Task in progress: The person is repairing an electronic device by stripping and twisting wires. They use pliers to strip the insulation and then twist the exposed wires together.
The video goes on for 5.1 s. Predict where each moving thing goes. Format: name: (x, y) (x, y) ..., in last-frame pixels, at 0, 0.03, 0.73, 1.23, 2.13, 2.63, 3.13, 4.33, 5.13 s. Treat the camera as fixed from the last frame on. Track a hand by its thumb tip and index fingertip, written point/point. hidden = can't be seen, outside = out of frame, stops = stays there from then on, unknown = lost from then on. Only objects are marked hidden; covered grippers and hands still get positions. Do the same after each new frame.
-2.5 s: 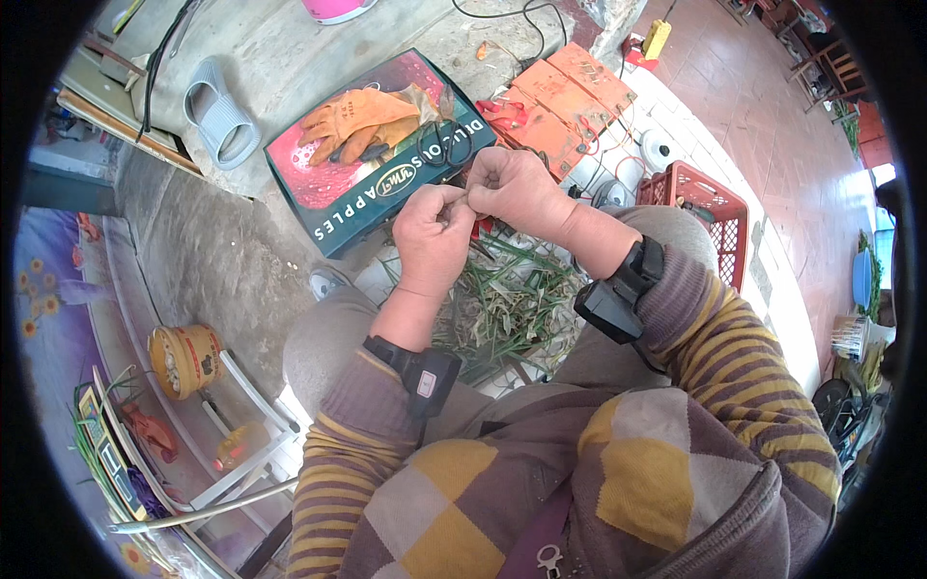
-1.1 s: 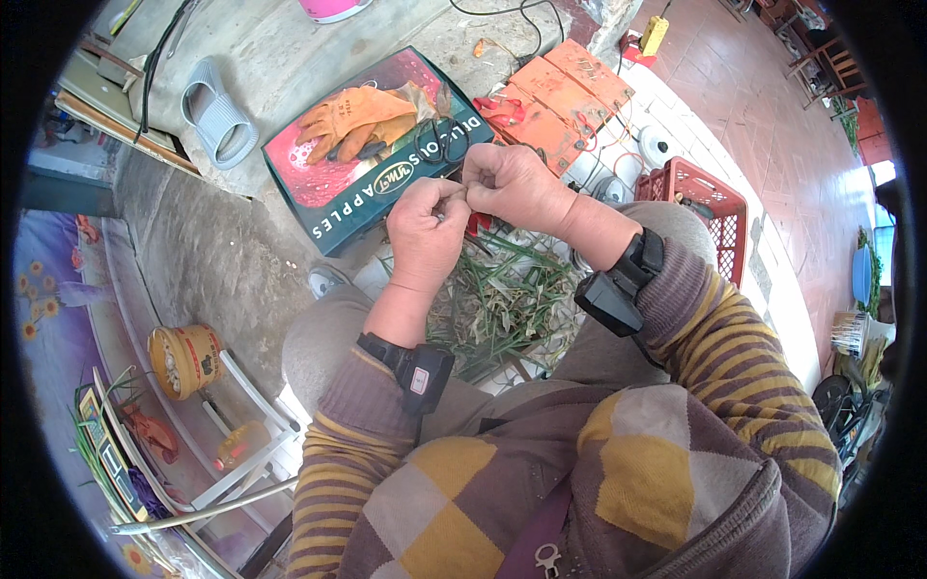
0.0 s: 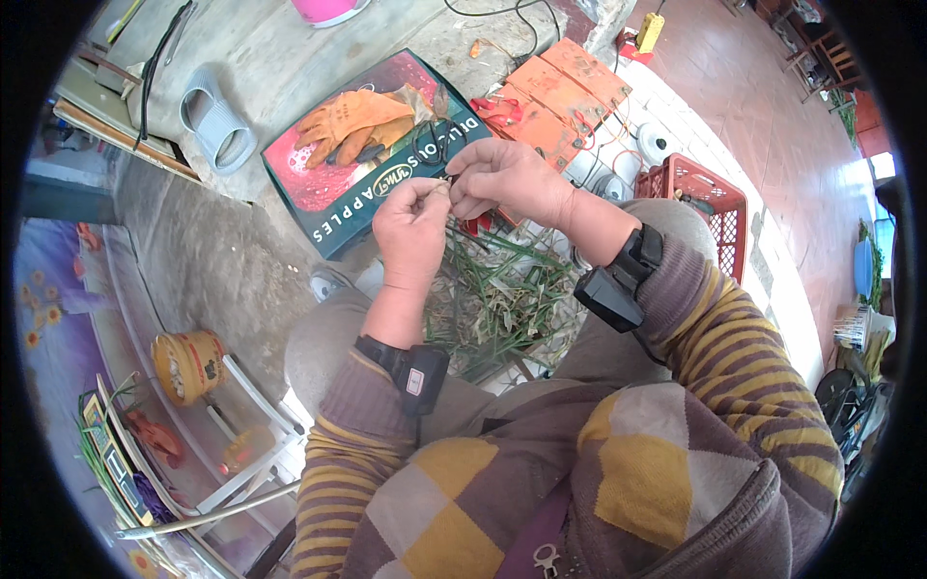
black electrical cable with stripped wire ends: (448, 185) (447, 186) (460, 193) (461, 194) (463, 193) (460, 190) (461, 192) (434, 184) (427, 191)
left hand: (444, 189)/(445, 188) (443, 189)/(445, 189) (451, 196)/(453, 196) (455, 198)/(456, 199) (450, 194)/(452, 196) (448, 188)/(448, 175) (450, 189)/(451, 186) (388, 172)/(391, 170) (397, 169)/(400, 167)
right hand: (463, 181)/(459, 182) (462, 181)/(456, 183) (466, 192)/(469, 195) (468, 192)/(474, 192) (474, 184)/(475, 189) (471, 182)/(468, 187) (470, 184)/(466, 189) (491, 138)/(490, 146) (444, 211)/(444, 202)

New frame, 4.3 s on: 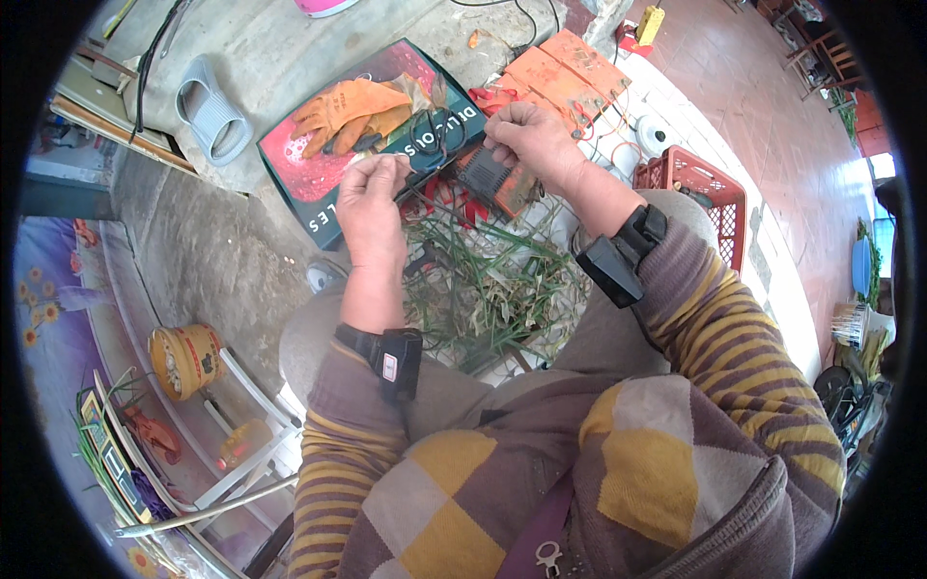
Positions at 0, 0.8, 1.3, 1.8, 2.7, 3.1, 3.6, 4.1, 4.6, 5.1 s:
black electrical cable with stripped wire ends: (432, 172) (424, 179) (438, 170) (450, 176) (445, 209) (451, 222) (460, 209) (464, 190) (453, 182) (452, 184)
left hand: (385, 160)/(388, 158) (394, 157)/(397, 156) (432, 166)/(435, 165) (443, 179)/(446, 180) (435, 182)/(438, 180) (443, 191)/(446, 191) (445, 186)/(450, 186) (437, 173)/(445, 171) (436, 175)/(435, 168) (443, 175)/(443, 168)
right hand: (489, 127)/(489, 134) (441, 200)/(442, 191) (447, 172)/(445, 169) (457, 188)/(463, 192) (451, 200)/(456, 203) (462, 222)/(465, 214) (471, 213)/(476, 213) (475, 187)/(474, 196) (466, 183)/(471, 203) (463, 188)/(465, 192)

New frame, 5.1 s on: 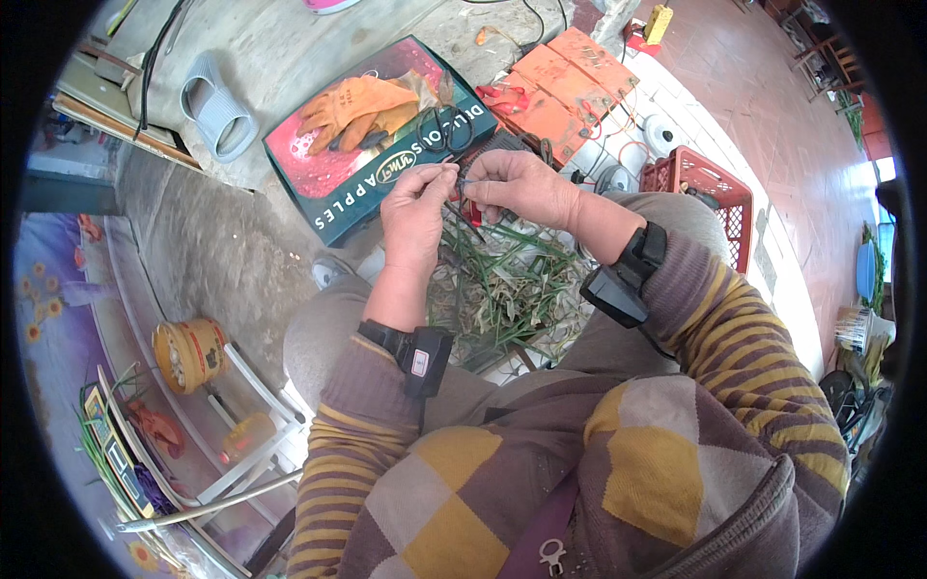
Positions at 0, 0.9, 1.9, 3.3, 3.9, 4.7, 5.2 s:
black electrical cable with stripped wire ends: (459, 182) (457, 189) (459, 196) (444, 215) (459, 210) (466, 218) (457, 217)
left hand: (450, 174)/(450, 166) (449, 176)/(456, 175) (432, 182)/(443, 184) (421, 170)/(423, 166) (425, 167)/(437, 164) (433, 185)/(446, 185) (421, 190)/(433, 190)
right hand: (470, 187)/(472, 191) (466, 170)/(459, 176) (467, 178)/(449, 168) (445, 204)/(428, 196) (455, 162)/(436, 168) (467, 188)/(452, 184) (470, 191)/(460, 194)

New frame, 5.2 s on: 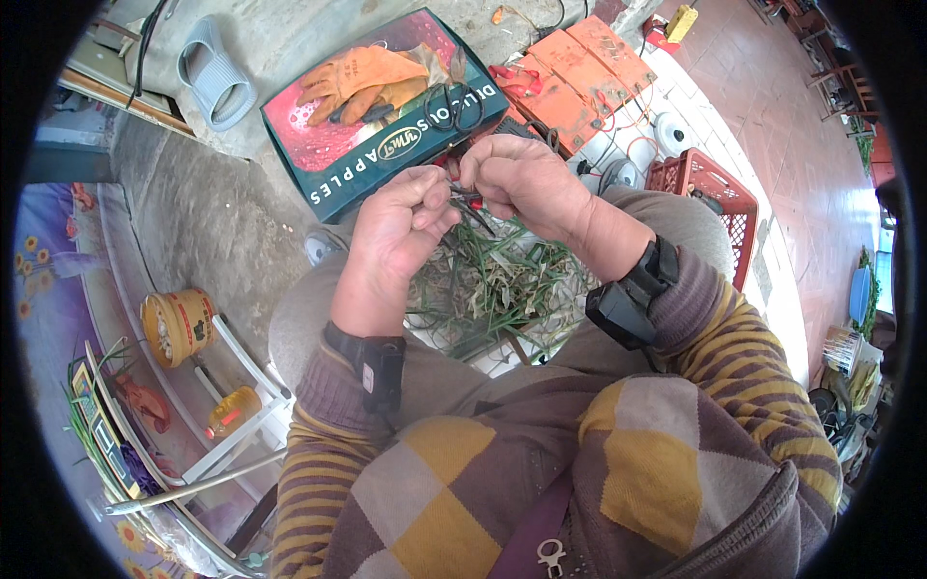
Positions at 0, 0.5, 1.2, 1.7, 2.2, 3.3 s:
black electrical cable with stripped wire ends: (463, 203) (442, 178) (439, 160) (434, 144) (445, 152) (429, 164)
left hand: (426, 171)/(439, 171) (403, 159)/(408, 156) (417, 140)/(430, 140) (406, 137)/(414, 128) (429, 162)/(431, 152) (414, 170)/(418, 156)
right hand: (479, 176)/(469, 179) (471, 168)/(452, 146) (453, 136)/(438, 151) (457, 125)/(426, 122) (460, 164)/(425, 148) (475, 171)/(445, 160)

